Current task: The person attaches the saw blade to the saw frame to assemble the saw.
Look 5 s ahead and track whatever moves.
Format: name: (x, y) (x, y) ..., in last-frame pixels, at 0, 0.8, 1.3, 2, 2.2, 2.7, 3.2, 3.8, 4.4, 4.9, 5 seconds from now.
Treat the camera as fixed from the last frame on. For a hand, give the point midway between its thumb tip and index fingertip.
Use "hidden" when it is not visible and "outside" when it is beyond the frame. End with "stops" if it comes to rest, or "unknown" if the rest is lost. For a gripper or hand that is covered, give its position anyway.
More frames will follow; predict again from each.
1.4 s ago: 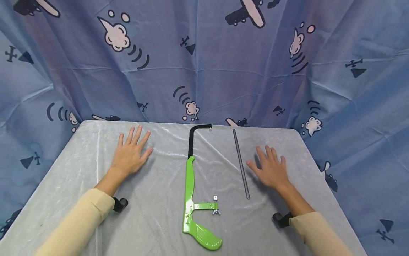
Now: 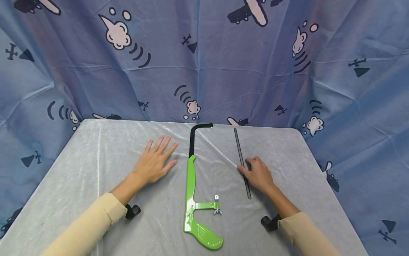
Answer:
thin metal saw blade: (242, 163) (242, 163) (242, 163) (242, 162) (242, 162) (242, 162) (238, 163) (235, 163) (230, 162) (225, 161) (225, 161)
right hand: (249, 163) (249, 164) (249, 164) (248, 163) (248, 163) (248, 162) (245, 162) (243, 163) (238, 161) (233, 160) (233, 160)

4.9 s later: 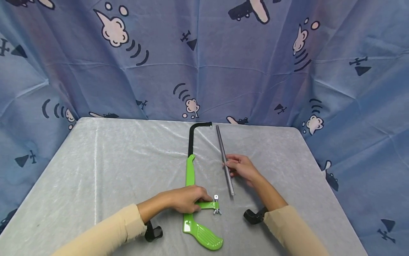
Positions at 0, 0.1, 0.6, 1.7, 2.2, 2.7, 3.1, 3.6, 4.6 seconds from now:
thin metal saw blade: (224, 160) (224, 160) (221, 160) (217, 160) (215, 161) stops
right hand: (232, 159) (232, 159) (229, 159) (224, 161) (223, 162) (222, 162) (222, 163) (221, 162) (225, 166)

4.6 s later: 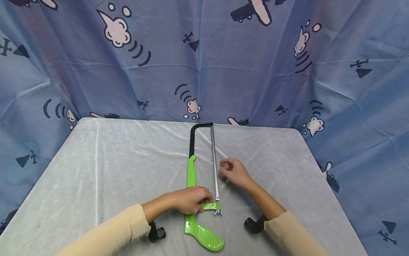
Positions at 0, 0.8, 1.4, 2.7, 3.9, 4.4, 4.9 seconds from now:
right hand: (226, 167) (227, 193) (229, 204) (227, 213) stops

